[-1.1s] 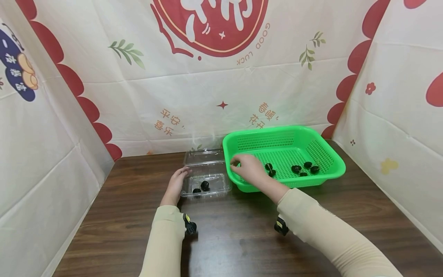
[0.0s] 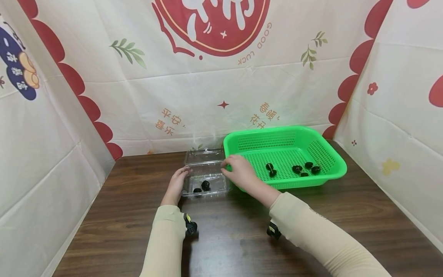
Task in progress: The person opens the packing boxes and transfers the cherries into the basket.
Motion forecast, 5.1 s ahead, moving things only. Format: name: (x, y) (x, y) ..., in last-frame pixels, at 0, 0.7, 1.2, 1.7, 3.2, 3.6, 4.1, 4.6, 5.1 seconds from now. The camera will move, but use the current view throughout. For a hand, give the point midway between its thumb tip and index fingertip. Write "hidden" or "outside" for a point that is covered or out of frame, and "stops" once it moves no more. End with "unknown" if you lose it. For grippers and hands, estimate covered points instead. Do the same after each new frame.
right hand: (229, 169) (221, 175) (216, 182) (214, 187) (209, 184) (204, 182) stops

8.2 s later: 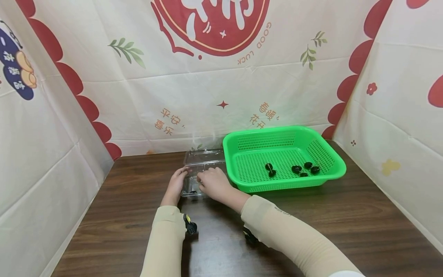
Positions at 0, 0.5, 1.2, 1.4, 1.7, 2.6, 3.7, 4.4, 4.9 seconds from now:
pair of dark cherries: (195, 192) (196, 192) (197, 188) (195, 185) (196, 180) (210, 169) (221, 165) (226, 162) (233, 161)
right hand: (207, 183) (208, 184) (207, 181) (206, 179) (207, 177) (219, 166) (235, 163) (243, 164) (251, 164)

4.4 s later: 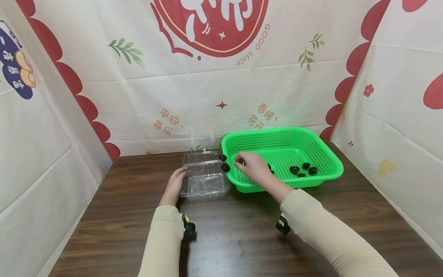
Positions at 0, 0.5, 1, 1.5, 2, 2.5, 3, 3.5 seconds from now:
pair of dark cherries: (224, 162) (232, 161) (241, 166) (244, 169) (246, 170) stops
right hand: (242, 164) (250, 164) (254, 165) stops

